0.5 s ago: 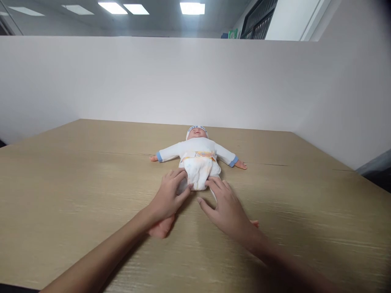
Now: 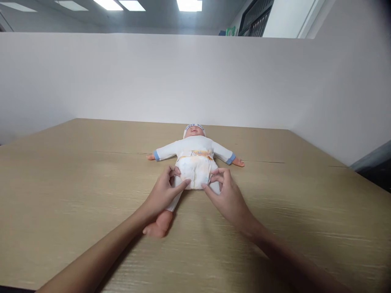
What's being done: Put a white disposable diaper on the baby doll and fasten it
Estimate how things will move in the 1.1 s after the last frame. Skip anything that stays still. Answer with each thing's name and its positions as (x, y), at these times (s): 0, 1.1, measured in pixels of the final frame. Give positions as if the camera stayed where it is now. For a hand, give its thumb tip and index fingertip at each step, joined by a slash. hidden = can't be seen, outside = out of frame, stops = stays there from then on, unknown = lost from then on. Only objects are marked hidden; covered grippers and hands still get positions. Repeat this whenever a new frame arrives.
right hand: (204, 184)/(213, 177) (206, 182)/(206, 183)

